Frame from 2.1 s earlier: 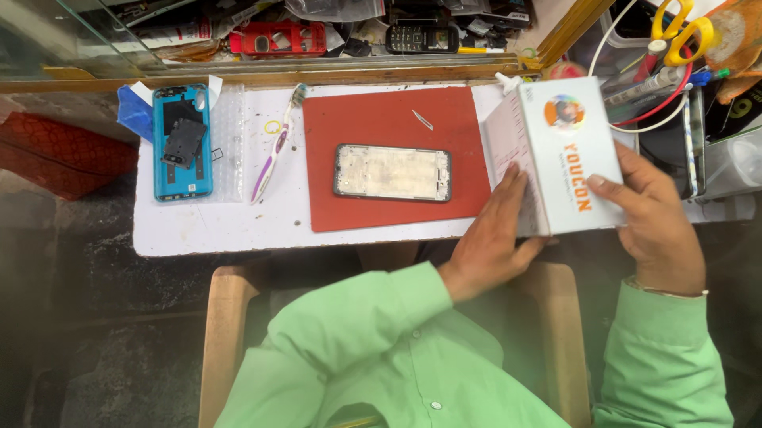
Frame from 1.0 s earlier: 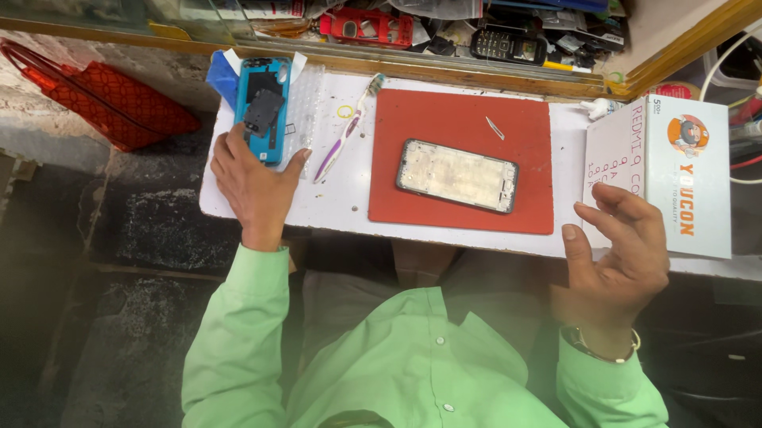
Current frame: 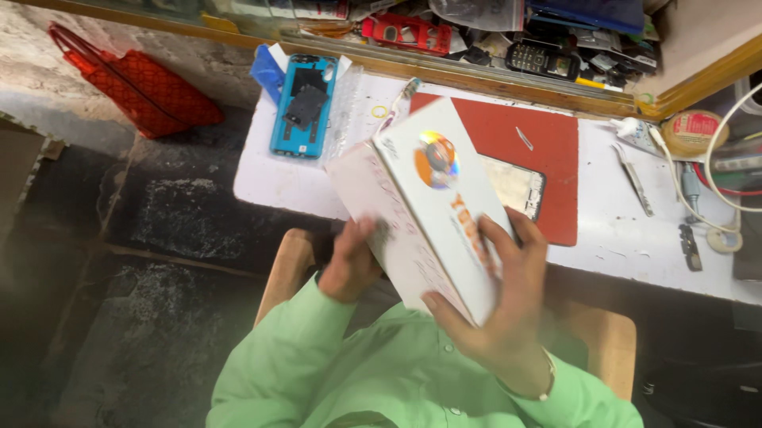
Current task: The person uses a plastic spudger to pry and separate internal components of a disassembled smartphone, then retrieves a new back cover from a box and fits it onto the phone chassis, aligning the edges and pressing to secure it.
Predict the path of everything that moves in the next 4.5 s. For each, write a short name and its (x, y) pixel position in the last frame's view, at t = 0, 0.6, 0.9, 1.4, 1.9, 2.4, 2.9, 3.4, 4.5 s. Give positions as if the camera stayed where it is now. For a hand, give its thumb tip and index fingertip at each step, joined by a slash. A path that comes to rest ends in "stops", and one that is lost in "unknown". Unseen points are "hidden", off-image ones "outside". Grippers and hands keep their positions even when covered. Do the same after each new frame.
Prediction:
white cardboard Youcon box: (423, 212) (463, 154) (482, 156) (457, 146) (458, 166) (425, 131) (416, 139) (465, 152) (427, 132)
orange and white Mercury pouch: hidden hidden hidden hidden hidden (733, 159) (610, 200) (642, 136) (642, 136)
left hand: (367, 220)/(391, 171) (420, 139)/(441, 109) (407, 137)/(441, 114) (372, 131)/(415, 103) (385, 133)/(418, 127) (336, 124)/(378, 97) (328, 149)/(369, 117) (383, 157)/(417, 137) (365, 133)/(402, 100)
right hand: (443, 297)/(498, 221) (469, 98)/(463, 48) (578, 35)/(539, 6) (548, 138)/(524, 123) (459, 184)/(439, 167) (681, 136)/(699, 124) (628, 202)/(636, 192) (659, 208)/(612, 147) (457, 198)/(461, 146)

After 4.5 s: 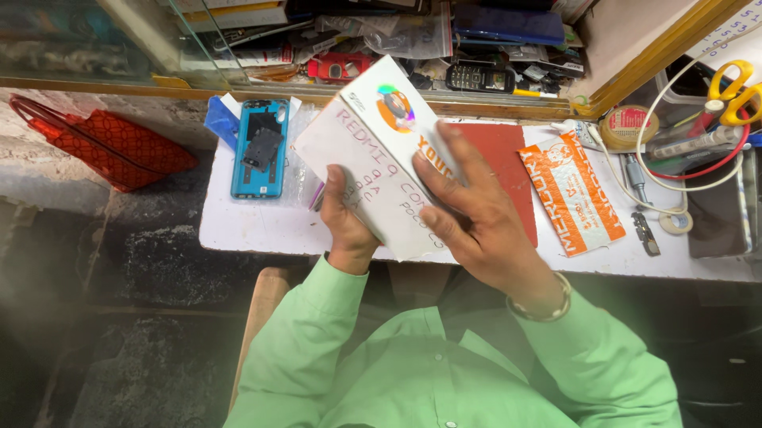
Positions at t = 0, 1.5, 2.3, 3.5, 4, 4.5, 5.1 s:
white cardboard Youcon box: (383, 157) (396, 16) stops
orange and white Mercury pouch: (571, 194) (571, 194) (562, 173) (416, 102) (291, 59) (251, 152) (276, 160)
green-backed replacement phone screen: hidden hidden hidden hidden (433, 130) (476, 145) (477, 157)
left hand: (327, 164)/(362, 127) (346, 38)/(322, 21) (409, 220)/(409, 210) (360, 75)/(375, 75) (181, 41)/(188, 36) (212, 181)/(204, 177) (314, 186)/(278, 172)
right hand: (421, 215)/(417, 166) (470, 17)/outside (540, 205)/(585, 162) (455, 161)/(442, 140) (471, 169)/(466, 151) (521, 178)/(523, 168) (528, 175)/(529, 168)

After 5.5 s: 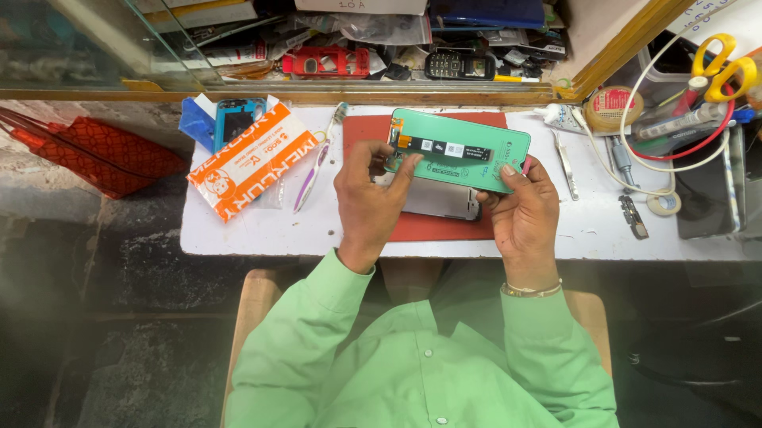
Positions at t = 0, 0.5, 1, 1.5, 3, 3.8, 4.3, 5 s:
green-backed replacement phone screen: (458, 150) (471, 150) (506, 152) (531, 144) (608, 162) (615, 175) (607, 174) (623, 159)
phone chassis with silver plate: (438, 201) (438, 201) (438, 201) (424, 192) (426, 189) (429, 182) (429, 181) (434, 187)
left hand: (418, 156)/(390, 149) (399, 155)/(392, 155) (431, 176)/(421, 178) (395, 208)/(374, 176) (389, 223)/(373, 151) (391, 212)/(374, 139) (392, 213)/(375, 138) (394, 212)/(382, 136)
right hand: (509, 168)/(513, 158) (512, 184)/(519, 151) (474, 199)/(543, 139) (494, 202)/(561, 122) (570, 223)/(633, 146) (585, 233)/(645, 149) (583, 235)/(634, 143) (579, 222)/(640, 134)

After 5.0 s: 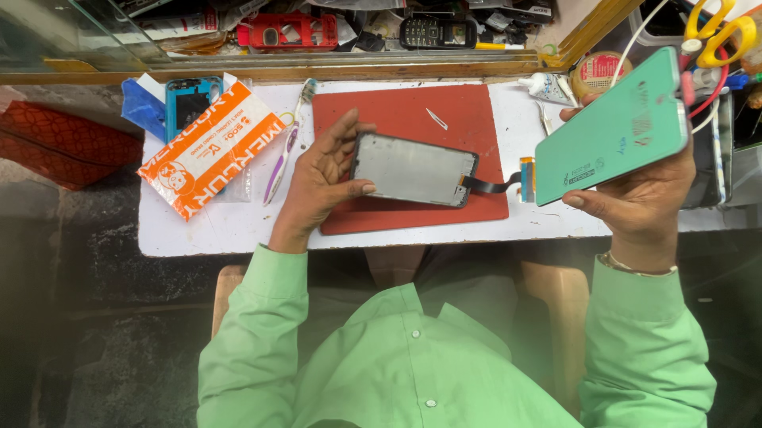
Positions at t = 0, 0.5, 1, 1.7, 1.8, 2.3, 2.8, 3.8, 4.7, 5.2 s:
green-backed replacement phone screen: (611, 131) (594, 130) (553, 146) (499, 114) (493, 110) (511, 88) (518, 81) (463, 130) stops
phone chassis with silver plate: (414, 170) (411, 170) (414, 174) (413, 164) (414, 164) (412, 161) (404, 157) (403, 161) (394, 177) (394, 177)
left hand: (374, 194)/(358, 112) (372, 213)/(360, 116) (384, 210)/(374, 126) (368, 189)/(366, 103) (368, 186)/(365, 99) (361, 183)/(359, 97) (351, 176)/(350, 95) (370, 194)/(358, 114) (412, 202)/(408, 200) (461, 187)/(456, 208)
right hand: (564, 198)/(628, 103) (552, 204)/(627, 98) (537, 214)/(571, 111) (498, 181)/(509, 68) (491, 178)/(501, 62) (501, 136)/(529, 39) (496, 128)/(537, 33) (463, 187)/(461, 98) (458, 191)/(464, 100) (460, 187)/(475, 94)

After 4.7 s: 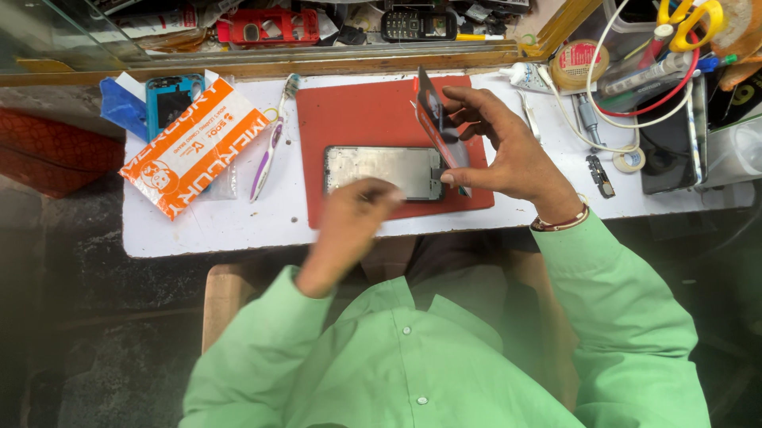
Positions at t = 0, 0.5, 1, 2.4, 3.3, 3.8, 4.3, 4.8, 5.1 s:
green-backed replacement phone screen: (442, 128) (444, 125) (435, 130) (431, 133) (484, 136) (487, 145) (495, 157) (485, 154) (491, 159)
phone chassis with silver plate: (383, 171) (383, 171) (383, 171) (393, 144) (413, 111) stops
left hand: (400, 196)/(397, 194) (448, 179)/(444, 201) (435, 189)/(430, 186) (368, 167)/(355, 91) (384, 93)/(390, 69) (429, 174)/(392, 104) (425, 165)/(406, 114) (435, 174)/(409, 120) (432, 170)/(411, 125)
right hand: (445, 183)/(447, 93) (447, 179)/(458, 86) (441, 189)/(449, 92) (434, 188)/(443, 91) (440, 178)/(506, 101) (443, 186)/(515, 111) (447, 191)/(521, 124) stops

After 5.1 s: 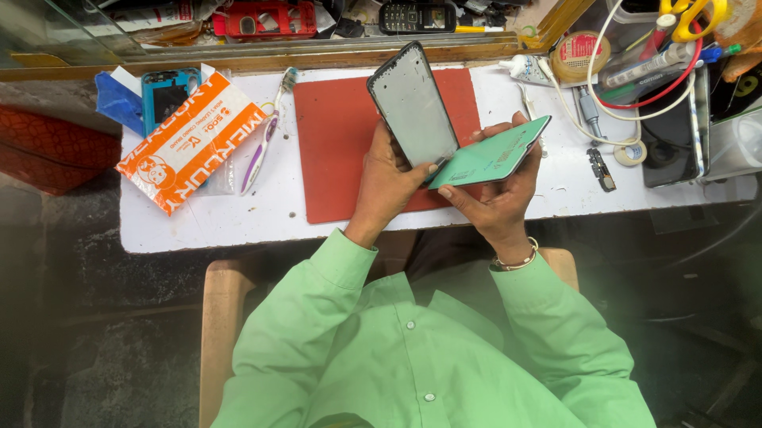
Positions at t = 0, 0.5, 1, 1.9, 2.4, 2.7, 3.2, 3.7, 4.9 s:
green-backed replacement phone screen: (491, 153) (482, 140) (477, 128) (437, 118) (398, 168) (382, 180) (392, 122) (391, 117) (399, 132)
phone chassis with silver plate: (412, 107) (408, 109) (412, 108) (400, 94) (388, 167) (372, 175) (380, 125) (370, 115) (375, 129)
left hand: (432, 165)/(410, 119) (431, 163)/(415, 120) (426, 160)/(416, 121) (405, 135)/(417, 109) (345, 104)/(423, 145) (366, 138)/(416, 162) (415, 158)/(372, 90) (435, 168)/(397, 106) (399, 175)/(372, 70)
right hand: (441, 192)/(518, 119) (438, 185)/(505, 104) (432, 178)/(496, 95) (413, 164)/(465, 92) (420, 194)/(407, 122) (421, 154)/(375, 130) (408, 144)/(413, 91) (411, 165)/(403, 97) (414, 173)/(398, 102)

